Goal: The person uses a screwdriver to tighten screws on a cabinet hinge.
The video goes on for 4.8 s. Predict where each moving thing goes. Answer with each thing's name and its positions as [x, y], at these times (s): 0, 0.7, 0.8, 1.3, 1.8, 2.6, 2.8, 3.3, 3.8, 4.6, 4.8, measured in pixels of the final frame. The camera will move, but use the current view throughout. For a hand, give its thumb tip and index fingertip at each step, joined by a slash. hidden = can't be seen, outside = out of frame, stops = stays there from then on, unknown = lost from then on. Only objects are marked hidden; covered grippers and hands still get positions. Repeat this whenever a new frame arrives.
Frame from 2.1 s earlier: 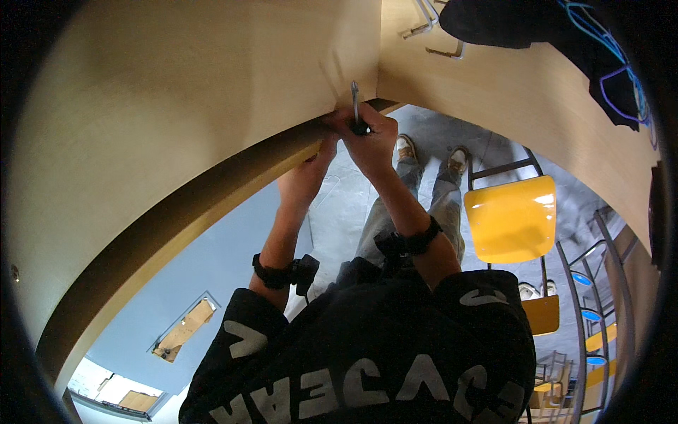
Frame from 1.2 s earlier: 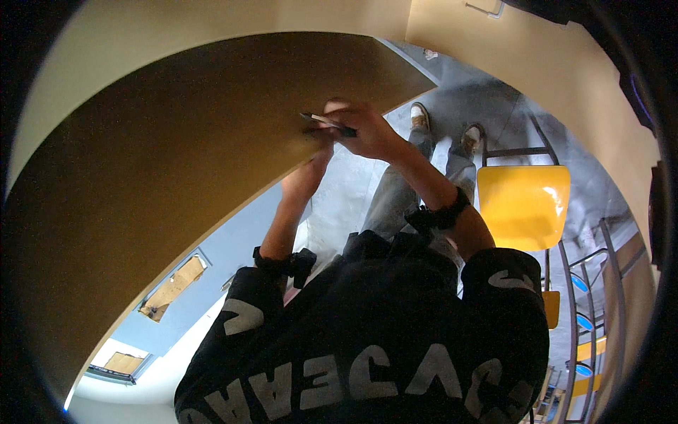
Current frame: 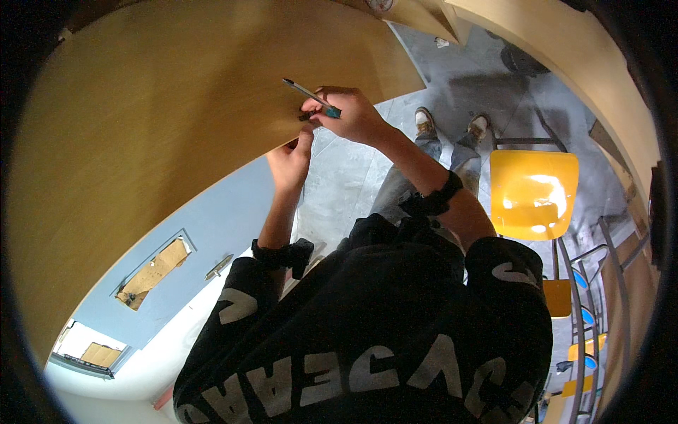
green-handled screwdriver: [322, 103] [310, 115] [323, 108] [374, 85] [407, 19] outside outside outside outside [365, 94] [344, 114]
wooden cabinet door: [164, 117] [165, 121] [164, 122] [171, 86] [159, 25] outside outside outside outside [172, 77] [173, 98]
small metal door catch: [304, 117] [296, 126] [299, 126] [341, 80] hidden hidden hidden hidden hidden [337, 69] [323, 93]
left hand: [309, 127]/[303, 121] [289, 130]/[287, 123] [291, 129]/[288, 123] [339, 84]/[326, 77] [378, 26]/[369, 33] [357, 48]/[356, 60] [360, 48]/[360, 59] [355, 53]/[355, 63] [357, 53]/[358, 64] [336, 92]/[335, 86] [322, 117]/[321, 111]
right hand: [315, 113]/[311, 110] [308, 123]/[302, 119] [315, 121]/[312, 114] [355, 100]/[353, 85] [386, 40]/[385, 19] [398, 4]/outside [397, 7]/outside [397, 1]/outside outside [351, 92]/[356, 75] [332, 113]/[340, 99]

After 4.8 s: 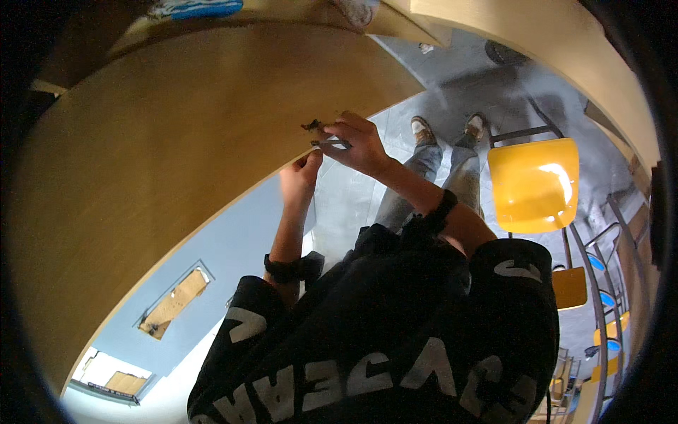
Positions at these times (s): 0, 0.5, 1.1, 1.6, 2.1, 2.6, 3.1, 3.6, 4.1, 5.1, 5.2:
green-handled screwdriver: [334, 143] [315, 165] [308, 171] [308, 171] [312, 171] [312, 169] [321, 166] [317, 174] [316, 176] [313, 182] [313, 182]
wooden cabinet door: [175, 148] [183, 167] [179, 166] [179, 165] [180, 164] [181, 163] [182, 158] stops
small metal door catch: [311, 126] [301, 145] [293, 157] [294, 157] [294, 158] [297, 156] [298, 155] [295, 159] stops
left hand: [315, 148]/[313, 142] [284, 152]/[289, 151] [286, 169]/[285, 166] [286, 167]/[284, 164] [286, 166]/[284, 165] [288, 161]/[285, 156] [286, 160]/[279, 154] [283, 163]/[278, 158] [284, 165]/[278, 159] stops
right hand: [323, 143]/[328, 130] [311, 165]/[322, 154] [302, 171]/[315, 163] [302, 176]/[309, 161] [303, 175]/[310, 161] [304, 174]/[310, 159] [309, 169]/[313, 148] [313, 177]/[307, 157] stops

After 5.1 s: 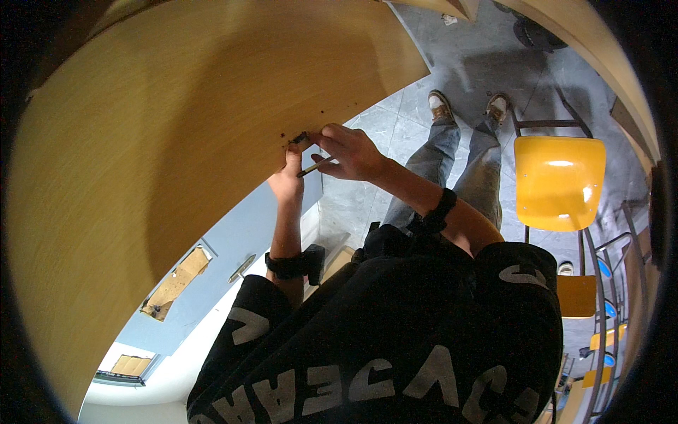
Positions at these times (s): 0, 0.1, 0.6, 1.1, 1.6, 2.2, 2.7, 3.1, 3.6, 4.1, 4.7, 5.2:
green-handled screwdriver: [321, 163] [321, 163] [319, 164] [320, 165] [318, 166] [325, 160] [325, 150] [327, 137] [400, 29] outside outside outside
wooden cabinet door: [164, 138] [164, 138] [164, 138] [165, 139] [164, 140] [166, 138] [165, 134] [153, 129] [112, 74] [106, 14] [105, 11] [111, 9]
small metal door catch: [299, 139] [299, 140] [299, 139] [298, 139] [298, 138] [303, 134] [310, 121] [317, 106] [371, 6] hidden hidden hidden
left hand: [291, 144]/[283, 136] [293, 145]/[284, 137] [298, 145]/[290, 138] [299, 143]/[293, 135] [294, 142]/[290, 134] [294, 136]/[289, 127] [304, 126]/[303, 119] [314, 110]/[314, 108] [340, 80]/[335, 91] [336, 71]/[334, 85] [336, 71]/[336, 84] [333, 80]/[338, 93]
right hand: [317, 162]/[316, 141] [318, 161]/[316, 140] [318, 162]/[313, 139] [320, 162]/[314, 140] [319, 160]/[313, 140] [320, 161]/[317, 135] [327, 140]/[322, 121] [331, 130]/[329, 106] [386, 35]/[386, 12] outside outside outside

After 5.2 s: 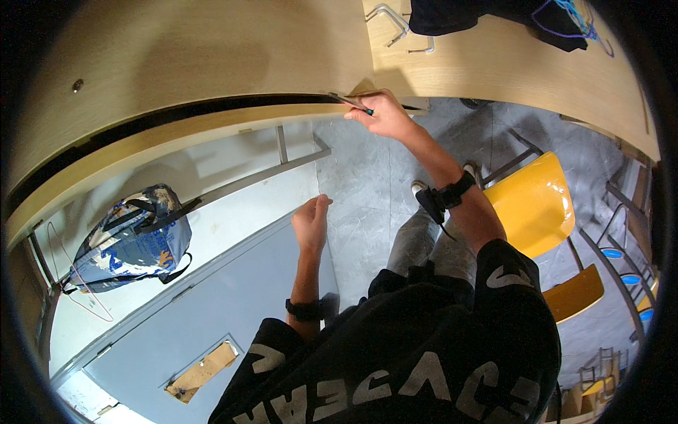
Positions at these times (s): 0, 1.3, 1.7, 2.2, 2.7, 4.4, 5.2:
green-handled screwdriver: [357, 106] [354, 101] [346, 184] [319, 252] [308, 261] [298, 263] [259, 238]
wooden cabinet door: [180, 135] [178, 129] [195, 208] [205, 243] [208, 236] [201, 231] [207, 188]
small metal door catch: hidden hidden [325, 177] [305, 237] [296, 243] [287, 246] [268, 234]
left hand: [323, 195]/[328, 202] [330, 201]/[333, 205] [328, 210]/[327, 203] [305, 252]/[303, 247] [294, 249]/[296, 253] [284, 250]/[285, 251] [261, 240]/[259, 237]
right hand: [347, 116]/[353, 107] [345, 115]/[345, 106] [341, 189]/[337, 174] [319, 240]/[316, 236] [308, 247]/[309, 245] [301, 250]/[296, 247] [262, 244]/[261, 240]

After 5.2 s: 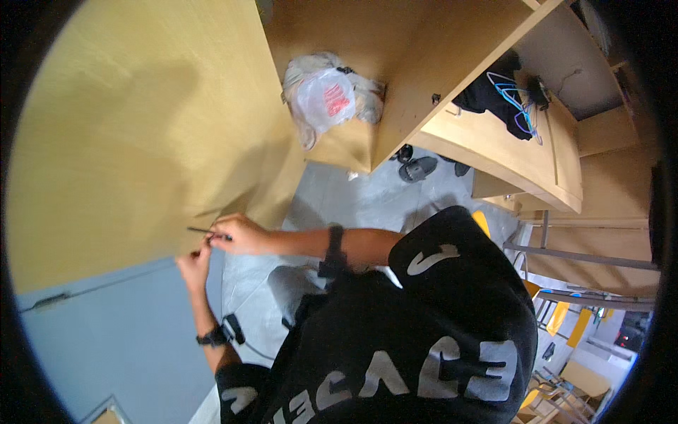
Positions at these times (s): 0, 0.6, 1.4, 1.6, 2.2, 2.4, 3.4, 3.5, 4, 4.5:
green-handled screwdriver: [214, 233] [217, 215] [261, 223] [269, 223] [271, 213] [277, 205] [278, 219] [276, 219] [269, 241] [263, 230]
wooden cabinet door: [148, 143] [214, 141] [210, 166] stops
small metal door catch: [231, 230] [206, 220] hidden hidden hidden hidden [253, 214] [248, 216] [261, 225] hidden
left hand: [206, 241]/[204, 237] [184, 242]/[189, 235] [253, 226]/[259, 225] [257, 226]/[261, 224] [259, 214]/[269, 213] [263, 212]/[273, 213] [243, 219]/[253, 210] [239, 221]/[248, 213] [258, 228]/[262, 224] [258, 228]/[262, 218]
right hand: [216, 243]/[215, 237] [214, 226]/[218, 219] [260, 232]/[262, 227] [263, 233]/[264, 229] [271, 223]/[266, 215] [275, 215]/[272, 208] [281, 219]/[271, 220] [279, 221]/[270, 222] [275, 243]/[266, 238] [269, 235]/[262, 229]

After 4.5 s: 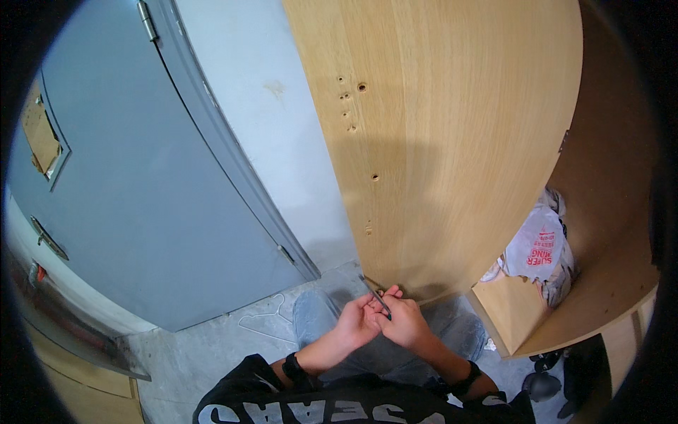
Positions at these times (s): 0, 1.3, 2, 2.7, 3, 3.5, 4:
green-handled screwdriver: [380, 301] [394, 289] [365, 293] [238, 234] hidden hidden hidden
small metal door catch: hidden hidden hidden [236, 90] [255, 87] [412, 86] [455, 115]
left hand: [375, 295]/[392, 289] [375, 294]/[382, 294] [345, 267]/[352, 270] [237, 82]/[247, 67] [220, 55]/[234, 50] [304, 64]/[321, 68] [271, 127]/[428, 205]
right hand: [380, 313]/[380, 299] [383, 301]/[386, 300] [372, 302]/[378, 311] [228, 218]/[199, 338] [74, 294]/[85, 393] [295, 128]/[516, 77] [539, 126]/[541, 151]

